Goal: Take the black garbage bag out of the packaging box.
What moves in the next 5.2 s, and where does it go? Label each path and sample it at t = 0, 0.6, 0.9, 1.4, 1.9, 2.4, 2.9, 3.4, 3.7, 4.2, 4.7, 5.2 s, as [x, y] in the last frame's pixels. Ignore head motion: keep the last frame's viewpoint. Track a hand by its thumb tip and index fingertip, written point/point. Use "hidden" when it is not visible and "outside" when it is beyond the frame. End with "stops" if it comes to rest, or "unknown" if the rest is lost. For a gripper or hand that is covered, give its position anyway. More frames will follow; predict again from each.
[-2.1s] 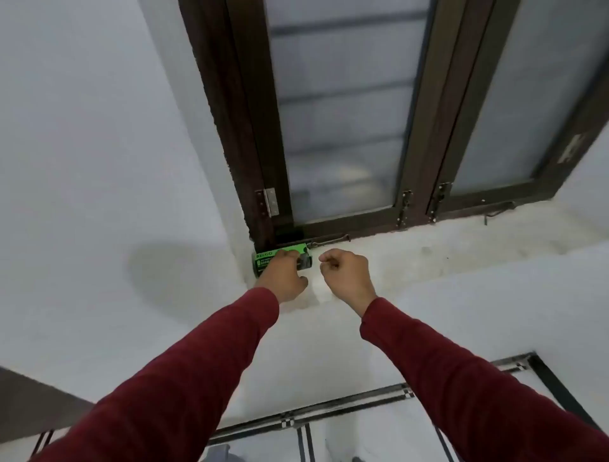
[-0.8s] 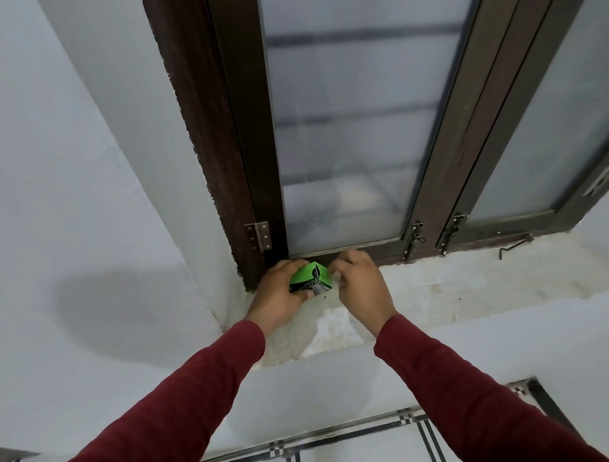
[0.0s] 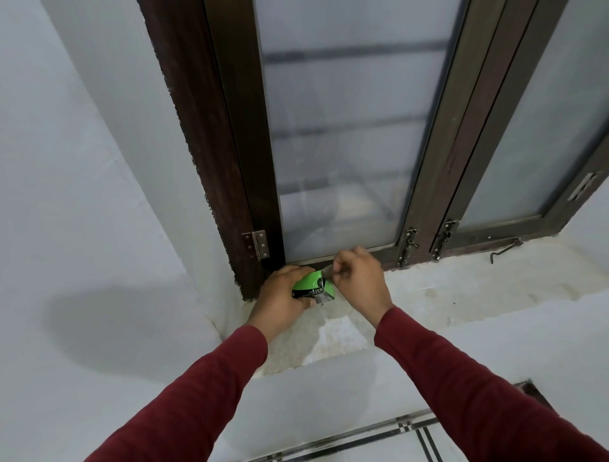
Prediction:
green and black packaging box: [309, 287] [312, 282] [309, 263] [311, 284] [307, 297] [293, 308] [294, 321] stops
roll of black garbage bags: hidden hidden [353, 287] [365, 292] [356, 300] [350, 288] [326, 293] [316, 306] [312, 305] [315, 306] [306, 306] [308, 303]
black garbage bag: hidden hidden hidden hidden hidden hidden [349, 284] [348, 312] [345, 302] [348, 314] [341, 302] [340, 306]
left hand: [315, 303]/[312, 267] [315, 291]/[321, 258] [332, 274]/[344, 261] [313, 300]/[309, 269] [315, 306]/[305, 277] [323, 289]/[317, 274] [332, 277]/[336, 281] [324, 306]/[338, 301] [328, 307]/[334, 301] [327, 299]/[336, 295] [316, 303]/[326, 300] [329, 303]/[329, 297]
right hand: [338, 275]/[336, 272] [335, 286]/[330, 282] [354, 280]/[341, 279] [371, 289]/[371, 291] [363, 307]/[365, 301] [355, 292]/[356, 290] [360, 292]/[359, 274] [330, 296]/[339, 294] [359, 298]/[346, 287] [335, 294]/[351, 295] [369, 302]/[347, 287] [356, 300]/[345, 288]

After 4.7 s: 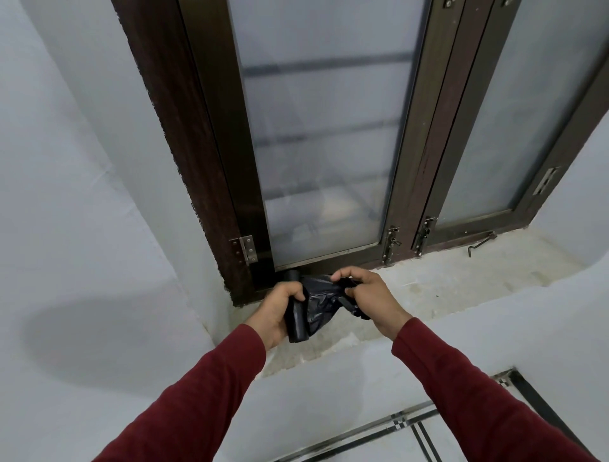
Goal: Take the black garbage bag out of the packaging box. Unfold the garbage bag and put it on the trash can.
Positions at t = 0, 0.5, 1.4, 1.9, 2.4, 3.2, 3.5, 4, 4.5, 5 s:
roll of black garbage bags: [295, 307] [297, 304] [293, 308] [290, 311] [295, 312] [297, 299] [291, 286] [303, 294] [308, 294] [320, 291]
black garbage bag: [329, 300] [328, 305] [328, 312] [335, 311] [338, 314] [349, 307] [353, 309] [346, 295] [391, 292] [407, 292]
left hand: [305, 302]/[314, 300] [317, 302]/[317, 297] [307, 303]/[316, 301] [315, 304]/[312, 299] [315, 302]/[314, 297] [314, 288]/[312, 287] [306, 270]/[307, 270] [310, 280]/[293, 268] [307, 280]/[293, 277] [315, 277]/[308, 275]
right hand: [356, 299]/[334, 285] [343, 297]/[332, 287] [324, 298]/[333, 303] [353, 302]/[328, 298] [319, 304]/[324, 282] [351, 300]/[345, 296] [347, 295]/[348, 297] [360, 289]/[346, 280] [381, 289]/[358, 268] [325, 292]/[324, 284]

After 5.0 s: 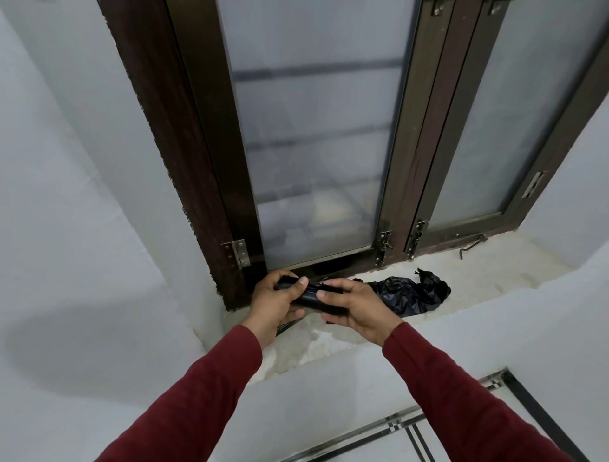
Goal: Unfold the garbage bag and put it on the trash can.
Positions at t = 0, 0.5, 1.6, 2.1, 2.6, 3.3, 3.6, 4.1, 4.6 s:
roll of black garbage bags: [313, 295] [315, 294] [311, 264] [297, 280] [289, 295] hidden hidden hidden hidden
left hand: [307, 281]/[301, 279] [301, 274]/[303, 275] [280, 278]/[286, 282] [295, 299]/[282, 285] [295, 317]/[280, 286] [289, 316]/[287, 296] [298, 320]/[280, 293] [296, 328]/[284, 300] [303, 323]/[292, 292]
right hand: [318, 296]/[316, 288] [313, 288]/[323, 268] [311, 257]/[311, 252] [302, 271]/[297, 266] [285, 281]/[285, 273] [299, 289]/[295, 284] [283, 293]/[280, 288] [288, 297]/[286, 295] [301, 292]/[291, 291]

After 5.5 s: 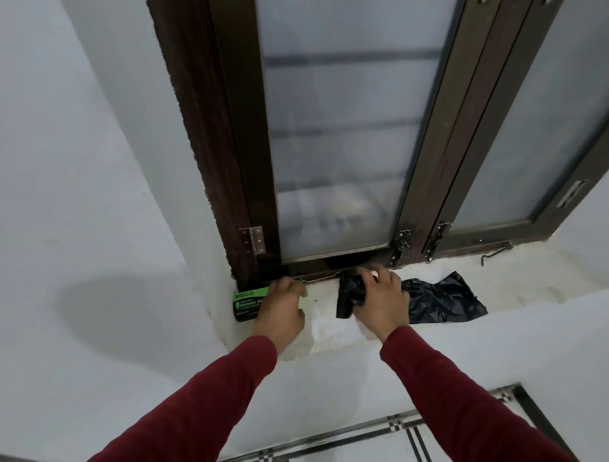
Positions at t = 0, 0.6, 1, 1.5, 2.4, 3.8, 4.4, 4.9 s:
black garbage bag: [413, 299] [383, 302] [377, 338] outside hidden hidden hidden hidden
left hand: [298, 309]/[304, 293] [347, 264]/[345, 261] [360, 312]/[354, 316] outside outside unknown
right hand: [360, 309]/[361, 277] [369, 303]/[358, 297] [373, 330]/[362, 321] outside/[335, 447] outside outside outside outside

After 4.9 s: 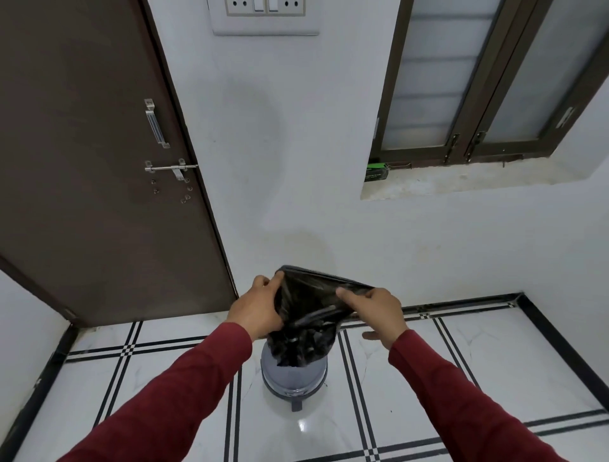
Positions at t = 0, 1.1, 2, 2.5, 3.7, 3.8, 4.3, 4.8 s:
black garbage bag: [309, 312] [311, 322] [303, 308] [314, 363] [265, 348] [265, 349] [272, 352] [282, 341]
left hand: [280, 323]/[280, 271] [256, 320]/[251, 314] [242, 342]/[239, 325] [246, 338]/[246, 320] [214, 363]/[226, 321] [217, 358]/[227, 320] [232, 346]/[242, 318] [238, 348]/[245, 313]
right hand: [339, 294]/[353, 310] [357, 322]/[358, 318] [364, 332]/[363, 319] [367, 326]/[359, 320] [300, 336]/[312, 325] [305, 338]/[310, 325] [304, 330]/[310, 316] [324, 333]/[312, 325]

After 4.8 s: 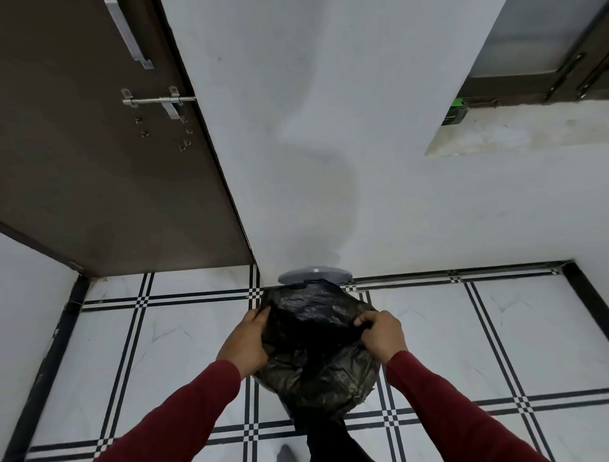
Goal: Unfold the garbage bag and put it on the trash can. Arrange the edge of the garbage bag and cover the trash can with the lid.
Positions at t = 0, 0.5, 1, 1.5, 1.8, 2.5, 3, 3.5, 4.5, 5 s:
black garbage bag: [317, 347] [320, 336] [319, 323] [317, 313] [316, 316] [315, 323] [316, 328] [316, 324] stops
left hand: [262, 352]/[269, 305] [288, 348]/[289, 309] [290, 341]/[290, 306] [284, 328]/[293, 306] [281, 334]/[287, 312] [286, 338]/[288, 337] [298, 361]/[295, 363] [287, 347]/[289, 347] [284, 328]/[289, 330] [278, 325]/[274, 325]
right hand: [371, 338]/[355, 329] [346, 331]/[351, 316] [346, 329]/[353, 305] [350, 319]/[350, 322] [356, 335]/[351, 325] [349, 345]/[348, 340] [345, 352]/[343, 344] [351, 341]/[349, 339] [350, 334]/[349, 330] [359, 329]/[358, 327]

